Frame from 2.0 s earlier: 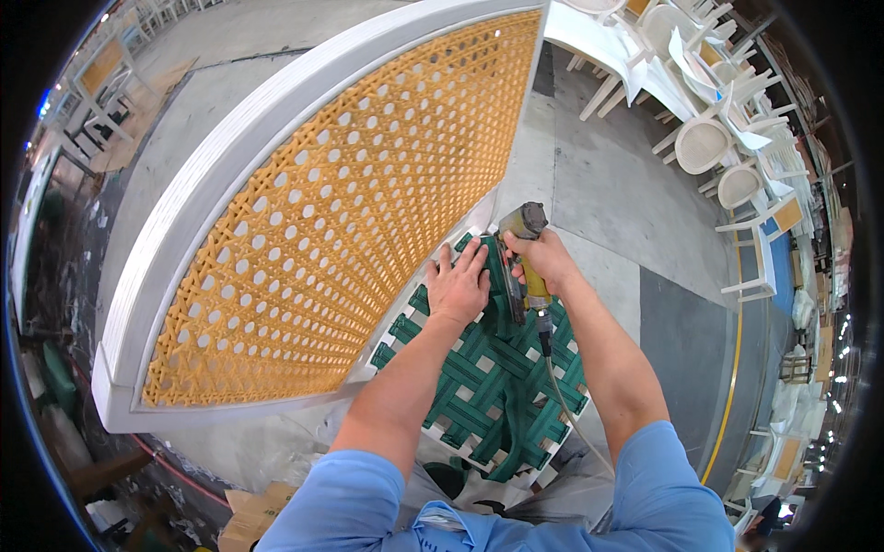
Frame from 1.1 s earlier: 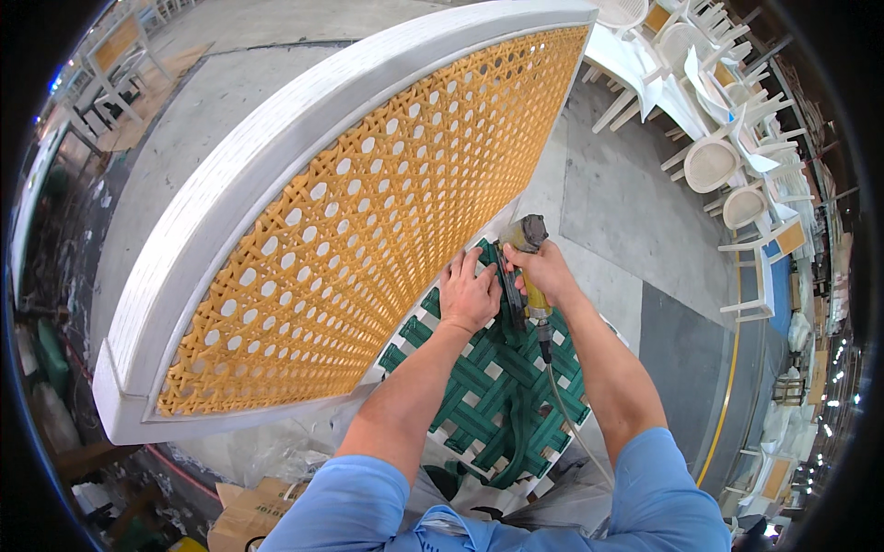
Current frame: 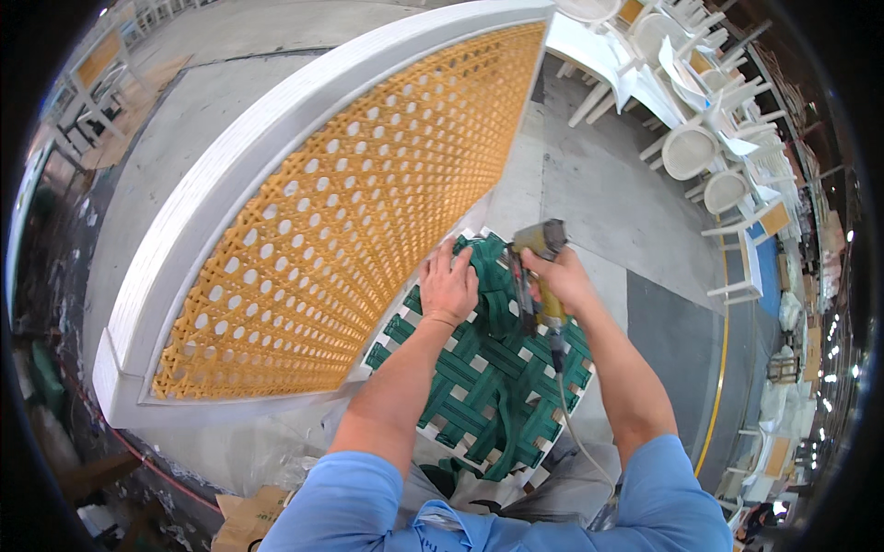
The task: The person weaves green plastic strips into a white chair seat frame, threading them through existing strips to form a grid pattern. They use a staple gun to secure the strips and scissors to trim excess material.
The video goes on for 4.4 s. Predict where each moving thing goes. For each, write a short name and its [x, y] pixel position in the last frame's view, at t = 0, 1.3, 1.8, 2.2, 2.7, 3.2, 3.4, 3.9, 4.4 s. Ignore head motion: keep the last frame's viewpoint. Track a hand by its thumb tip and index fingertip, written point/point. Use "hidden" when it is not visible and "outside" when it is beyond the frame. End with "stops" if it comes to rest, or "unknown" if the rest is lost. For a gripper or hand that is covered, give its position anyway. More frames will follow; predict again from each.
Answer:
white chair with cane back and green woven seat: [421, 315] [438, 278] [442, 271] [443, 266] stops
yellow pneumatic staple gun: [541, 273] [611, 532] stops
long green webbing strap: [508, 411] [468, 411] [468, 411] [466, 403] [476, 443] [487, 421] [484, 439] [475, 444] [471, 426]
left hand: [471, 271]/[469, 250] [444, 394]/[440, 393] [438, 385]/[429, 375] [496, 394]/[474, 389] [489, 474]/[487, 476] [446, 375]/[425, 383] [444, 376]/[424, 384] [445, 380]/[425, 387] [472, 425]/[453, 417]
right hand: [521, 252]/[524, 258] [637, 467]/[636, 459] [514, 414]/[511, 402] [524, 418]/[516, 406] [488, 387]/[471, 401] [489, 428]/[480, 441] [492, 454]/[481, 467] [484, 460]/[476, 469] [476, 443]/[471, 444]

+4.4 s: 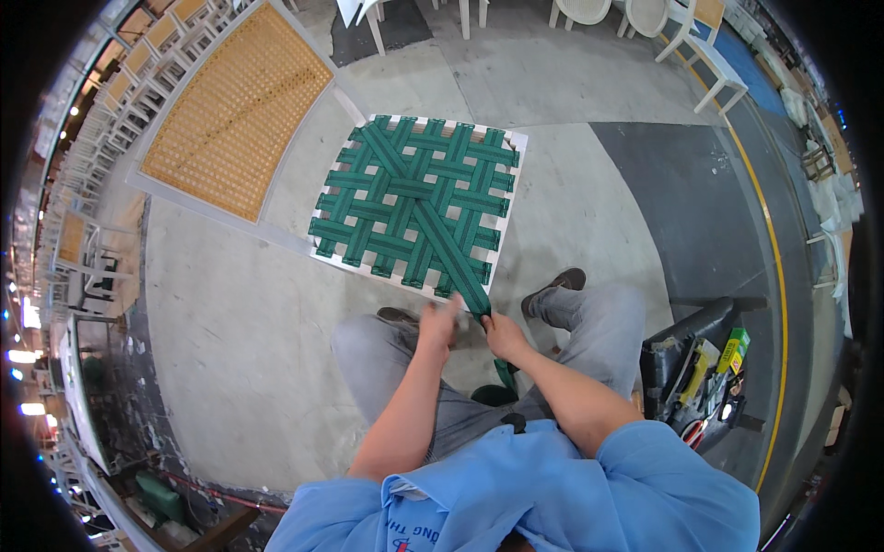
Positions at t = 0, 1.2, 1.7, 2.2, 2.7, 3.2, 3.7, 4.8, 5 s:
yellow pneumatic staple gun: [695, 371] [693, 369] [624, 301] [496, 296] [489, 298] [517, 290] [496, 291] [574, 291] [711, 330]
long green webbing strap: [479, 306] [479, 310] [486, 308] [493, 300] [494, 302] [484, 302] [458, 302] [452, 311] [449, 321]
left hand: [456, 291]/[449, 300] [483, 310]/[469, 325] [490, 309]/[477, 325] [495, 311]/[486, 323] [496, 313]/[487, 320] [487, 300]/[488, 313] [448, 247]/[460, 258] [449, 255]/[459, 259] [455, 274]/[462, 275]
right hand: [483, 315]/[485, 322] [688, 368]/[692, 364] [618, 283]/[619, 281] [475, 286]/[489, 287] [469, 291]/[487, 294] [502, 273]/[509, 275] [479, 282]/[490, 283] [572, 277]/[576, 277] [712, 308]/[709, 308]

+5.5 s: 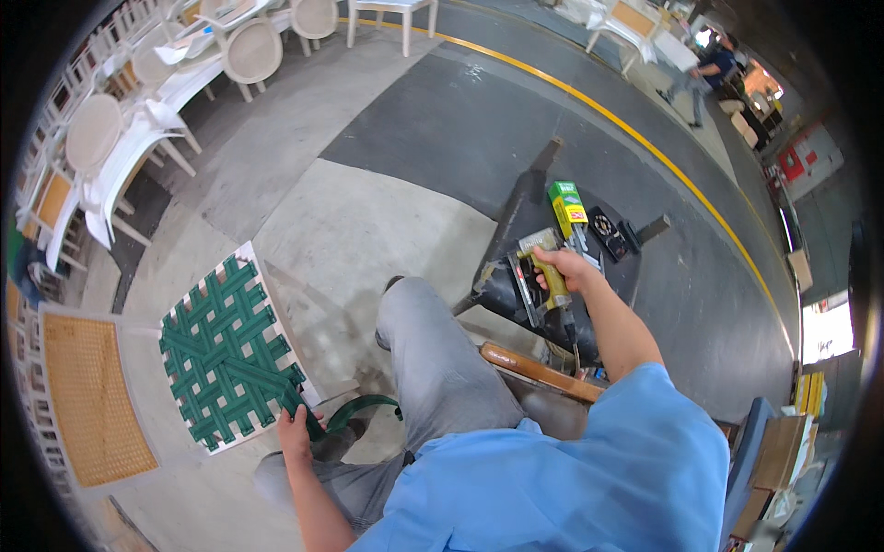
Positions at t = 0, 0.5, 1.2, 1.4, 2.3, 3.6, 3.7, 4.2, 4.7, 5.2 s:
white chair with cane back and green woven seat: [193, 364] [193, 364] [193, 364] [193, 364] [193, 364] [178, 385] [192, 377] [192, 384] [203, 349] [230, 346]
long green webbing strap: [338, 414] [334, 420] [306, 426] [300, 422] [295, 429] [346, 430] [351, 404] [340, 413] [335, 427] [354, 427]
red-handled scissors: [585, 307] [596, 293] [603, 300] [519, 274] [286, 376] [568, 250] stops
left hand: [301, 404]/[302, 398] [300, 404]/[300, 399] [272, 397]/[282, 391] [265, 394]/[274, 390] [268, 398]/[276, 395] [302, 434]/[305, 429] [302, 431]/[302, 425] [311, 428]/[309, 418] [295, 439]/[289, 433] [316, 442]/[312, 431]
right hand: [531, 249]/[532, 262] [593, 306]/[612, 286] [605, 294]/[603, 287] [524, 279]/[524, 244] [323, 357]/[304, 360] [525, 256]/[527, 241] [429, 229]/[425, 215] [247, 302]/[258, 296] [298, 325]/[303, 308] [346, 373]/[348, 354]

